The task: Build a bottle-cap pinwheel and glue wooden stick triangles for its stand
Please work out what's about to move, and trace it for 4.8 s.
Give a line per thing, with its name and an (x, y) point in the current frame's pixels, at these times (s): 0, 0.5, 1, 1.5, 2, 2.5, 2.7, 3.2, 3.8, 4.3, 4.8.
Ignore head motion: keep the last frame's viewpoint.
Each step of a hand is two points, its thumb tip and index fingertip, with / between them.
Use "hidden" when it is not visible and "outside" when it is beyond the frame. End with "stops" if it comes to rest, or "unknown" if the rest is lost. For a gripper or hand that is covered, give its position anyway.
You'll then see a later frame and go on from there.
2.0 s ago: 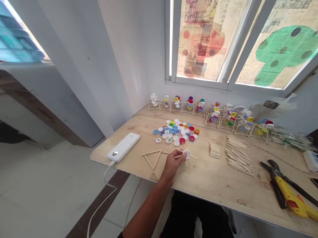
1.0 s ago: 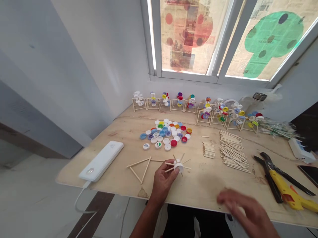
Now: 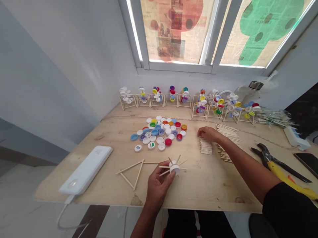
red bottle cap: (179, 137) (179, 137) (179, 137) (179, 137) (179, 137) (179, 137) (179, 137) (181, 145) (184, 157) stops
left hand: (175, 172)/(171, 165) (176, 173)/(172, 165) (177, 174)/(175, 166) (175, 174)/(173, 166) (174, 174)/(172, 166) (174, 174)/(173, 166) (174, 174)/(173, 166) (174, 174)/(172, 165) (172, 175)/(170, 164) (173, 175)/(169, 165) (180, 179)/(174, 168)
right hand: (203, 135)/(199, 137) (199, 138)/(199, 137) (202, 138)/(201, 138) (193, 132)/(192, 127) (171, 130)/(170, 121) (166, 128)/(168, 125) (172, 130)/(173, 126) (175, 142)/(176, 136) (183, 143)/(178, 138) (199, 185)/(193, 185) (210, 187)/(203, 194)

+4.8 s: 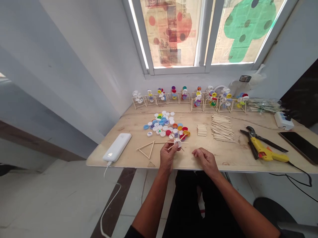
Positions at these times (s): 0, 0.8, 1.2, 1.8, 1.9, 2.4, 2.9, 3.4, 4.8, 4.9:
white cap hub with wooden spokes: (177, 142) (160, 147) (162, 152) (179, 151) (181, 151) (176, 156) (184, 154) (183, 153) (182, 148) (181, 148)
yellow hot glue gun: (263, 151) (263, 151) (263, 151) (263, 151) (263, 151) (263, 151) (263, 151) (262, 151) (229, 153) (238, 151)
left hand: (177, 144)/(174, 141) (160, 151)/(159, 147) (163, 156)/(161, 151) (179, 153)/(177, 150) (182, 153)/(179, 150) (177, 158)/(174, 155) (185, 155)/(182, 152) (184, 156)/(179, 151) (185, 152)/(181, 147) (185, 153)/(180, 147)
right hand: (198, 150)/(195, 157) (164, 187)/(160, 180) (173, 167)/(171, 158) (274, 209)/(273, 201) (257, 200)/(253, 193) (237, 188)/(232, 187) (261, 215)/(248, 206) (281, 161)/(278, 148) (241, 161)/(230, 152) (252, 160)/(241, 150)

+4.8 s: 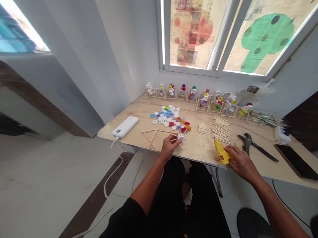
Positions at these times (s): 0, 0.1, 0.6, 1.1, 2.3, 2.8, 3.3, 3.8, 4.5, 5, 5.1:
white cap hub with wooden spokes: (181, 137) (180, 137) (180, 136) (175, 135) stops
yellow hot glue gun: (222, 153) (231, 153) (252, 155) (247, 150) (243, 147) stops
amber bottle cap: (188, 127) (188, 127) (188, 127) (188, 127) (188, 133) (188, 133) (188, 137) hidden hidden hidden hidden
left hand: (182, 140)/(180, 137) (182, 141)/(179, 136) (181, 140)/(178, 136) (175, 137)/(173, 133) (173, 135)/(171, 131) stops
right hand: (231, 160)/(223, 150) (241, 161)/(233, 150) (254, 159)/(251, 152) (246, 149)/(245, 143) (189, 134)/(190, 135) (189, 134)/(189, 135) (189, 139)/(189, 140) (188, 134)/(187, 134) (187, 129)/(187, 128) (183, 129)/(182, 129) (184, 129)/(183, 128)

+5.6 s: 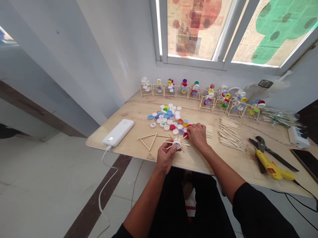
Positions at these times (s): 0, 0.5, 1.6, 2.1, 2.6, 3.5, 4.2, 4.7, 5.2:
white cap hub with wooden spokes: (177, 143) (177, 143) (176, 144) (176, 144) (176, 144) (176, 144) (175, 144) (175, 144) (169, 145)
amber bottle cap: (185, 129) (185, 129) (185, 129) (185, 129) (185, 129) (184, 119) (189, 123) stops
left hand: (176, 147)/(174, 141) (176, 147)/(173, 141) (176, 147)/(173, 141) (176, 147)/(173, 141) (175, 146)/(173, 141) (175, 146)/(173, 141) (175, 146)/(173, 141) (175, 146)/(173, 141) (168, 147)/(168, 142)
right hand: (188, 130)/(187, 132) (187, 131)/(187, 133) (192, 129)/(192, 126) (194, 128)/(193, 125) (196, 130)/(194, 127) (186, 123)/(185, 120) (191, 127)/(188, 126) (189, 123)/(188, 124) (168, 124)/(167, 124)

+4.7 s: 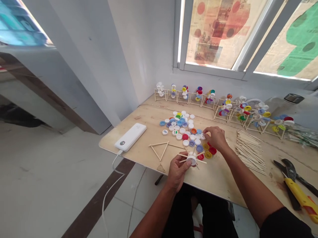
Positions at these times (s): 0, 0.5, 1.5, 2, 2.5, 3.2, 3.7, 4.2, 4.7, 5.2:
white cap hub with wooden spokes: (191, 159) (185, 160) (171, 167) (180, 168) (181, 168) (182, 171) (180, 171) (170, 149) (170, 125) (176, 126)
left hand: (192, 163)/(188, 155) (184, 163)/(184, 155) (169, 170)/(170, 163) (179, 171)/(180, 163) (180, 171)/(181, 164) (181, 176)/(182, 167) (180, 175)/(179, 167) (169, 150)/(170, 147) (171, 127)/(168, 128) (184, 127)/(178, 128)
right hand: (204, 135)/(203, 135) (182, 133)/(181, 134) (165, 132)/(162, 131) (185, 131)/(184, 126) (187, 132)/(186, 129) (180, 140)/(178, 141) (192, 136)/(186, 135) (214, 152)/(210, 146) (214, 164)/(212, 153) (216, 166)/(213, 154)

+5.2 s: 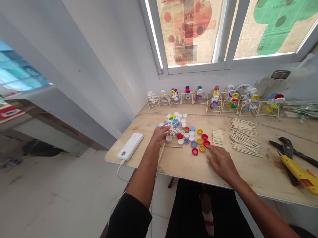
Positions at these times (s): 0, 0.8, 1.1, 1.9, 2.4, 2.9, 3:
white cap hub with wooden spokes: (166, 128) (172, 148) (170, 156) (168, 155) (163, 155) (167, 155) (170, 156)
red bottle cap: (195, 151) (195, 151) (191, 150) (181, 145) stops
red bottle cap: (207, 143) (207, 143) (207, 143) (206, 143) (199, 143) (196, 144) (196, 144)
left hand: (173, 127)/(169, 129) (172, 149)/(171, 148) (169, 157)/(169, 156) (168, 156)/(169, 154) (161, 155)/(161, 155) (165, 156)/(165, 155) (168, 157)/(168, 155)
right hand: (210, 158)/(206, 147) (201, 158)/(200, 148) (193, 152)/(193, 145) (206, 144)/(205, 138) (201, 146)/(198, 142) (204, 135)/(203, 128) (202, 132)/(201, 125)

